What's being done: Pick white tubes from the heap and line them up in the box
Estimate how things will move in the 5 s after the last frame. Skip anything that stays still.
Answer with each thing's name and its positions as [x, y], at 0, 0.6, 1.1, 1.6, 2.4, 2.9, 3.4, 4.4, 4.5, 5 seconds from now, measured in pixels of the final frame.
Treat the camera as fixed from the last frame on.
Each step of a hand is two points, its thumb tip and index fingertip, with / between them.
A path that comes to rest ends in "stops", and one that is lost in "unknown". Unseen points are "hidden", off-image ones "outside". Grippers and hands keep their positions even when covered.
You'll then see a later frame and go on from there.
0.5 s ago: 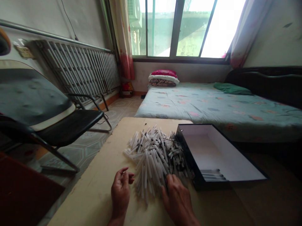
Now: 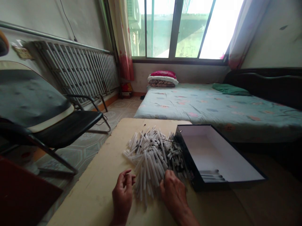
white translucent pen tube: hidden hidden hidden [133, 171] [143, 181] [142, 181] [138, 182] [140, 182] stops
thin black ink refill: hidden hidden hidden [171, 185] [163, 188] hidden hidden hidden hidden hidden
left hand: [133, 176]/[132, 172] [152, 186]/[155, 182] [157, 189]/[163, 183] [139, 175]/[138, 172] [147, 182]/[148, 180] [144, 183]/[144, 181] [141, 183]/[141, 181] [144, 183]/[143, 181] stops
right hand: [167, 180]/[164, 181] [168, 179]/[166, 181] [164, 200]/[157, 197] [170, 178]/[172, 184] [167, 190]/[166, 190] [171, 190]/[169, 187] [183, 176]/[180, 171] [178, 167]/[175, 164] [177, 167]/[175, 162] [175, 166]/[173, 167]

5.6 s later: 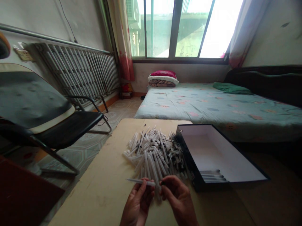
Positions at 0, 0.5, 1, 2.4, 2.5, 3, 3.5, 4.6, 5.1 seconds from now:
left hand: [147, 183]/[145, 180] [147, 184]/[145, 181] [149, 184]/[146, 181] [151, 184]/[149, 181] [151, 184]/[149, 182] [152, 186]/[150, 184] stops
right hand: [161, 187]/[162, 185] [162, 190]/[160, 189] [160, 192]/[160, 190] [159, 191]/[159, 192] [159, 191]/[159, 192] [161, 191]/[159, 198] [160, 193]/[159, 197] stops

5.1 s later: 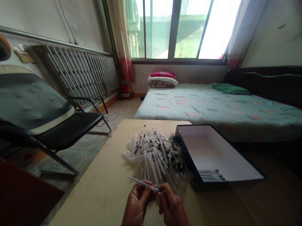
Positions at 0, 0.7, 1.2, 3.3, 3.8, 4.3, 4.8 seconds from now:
white translucent pen tube: [144, 184] [148, 187] [184, 175] [161, 187] [160, 192] [173, 180] [207, 167]
translucent pen cap: hidden hidden hidden [153, 175] [153, 180] [166, 169] hidden
left hand: [152, 186]/[150, 185] [158, 192]/[157, 191] [176, 185]/[180, 183] [153, 174]/[154, 173] [154, 180]/[155, 178] [147, 176]/[146, 166] [126, 179]/[123, 173]
right hand: [159, 193]/[158, 199] [162, 191]/[158, 201] [187, 190]/[183, 187] unknown

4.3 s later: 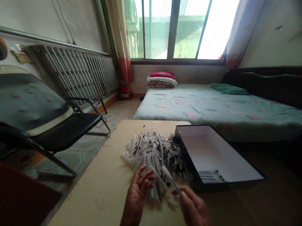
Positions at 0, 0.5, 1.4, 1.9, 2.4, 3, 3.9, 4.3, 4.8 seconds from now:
white translucent pen tube: [172, 181] [206, 167] stops
white translucent pen tube: hidden hidden hidden hidden hidden [138, 178] [139, 178] [147, 186] [140, 183]
left hand: [146, 178]/[145, 168] [125, 181]/[122, 175] [125, 179]/[124, 175] [126, 180]/[124, 175] [159, 186]/[159, 177] [141, 177]/[141, 175] [139, 176]/[139, 176] [155, 189]/[154, 188] [140, 185]/[140, 181]
right hand: [181, 191]/[174, 197] [212, 165]/[208, 166] [199, 153]/[196, 155] [168, 167]/[169, 170] [162, 166]/[163, 170] [173, 166]/[171, 166] [161, 195]/[156, 195] [165, 189]/[164, 179] [183, 196]/[179, 196]

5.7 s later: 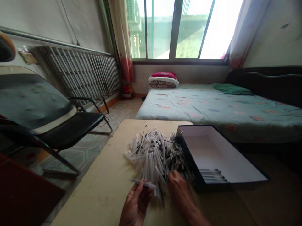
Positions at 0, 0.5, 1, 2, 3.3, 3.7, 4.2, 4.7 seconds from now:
left hand: [144, 184]/[144, 181] [147, 183]/[145, 181] [150, 183]/[147, 182] [148, 183]/[147, 182] [150, 183]/[149, 182] [150, 184]/[149, 183] [150, 185]/[150, 184] [151, 186]/[150, 186]
right hand: [176, 182]/[169, 186] [166, 191]/[164, 192] [161, 191]/[161, 190] [162, 192]/[160, 199] [163, 191]/[161, 199] [162, 193]/[160, 199] [162, 195]/[160, 206] [162, 197]/[160, 207]

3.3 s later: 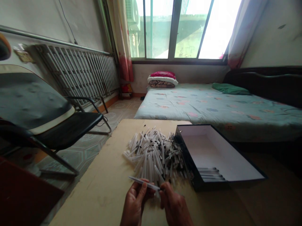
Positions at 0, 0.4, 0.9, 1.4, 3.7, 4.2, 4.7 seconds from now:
white translucent pen tube: [145, 183] [145, 184] [146, 186] [147, 187] [163, 200] [164, 201] [185, 176]
translucent pen cap: hidden hidden hidden hidden [155, 190] [158, 189] [179, 164]
left hand: [148, 183]/[148, 182] [148, 183]/[148, 182] [149, 185]/[149, 184] [149, 186]/[149, 185] [154, 184]/[157, 192] [158, 184]/[161, 192] [145, 178]/[147, 172]
right hand: [161, 190]/[160, 198] [161, 192]/[159, 199] [161, 195]/[159, 205] [161, 196]/[159, 206] unknown

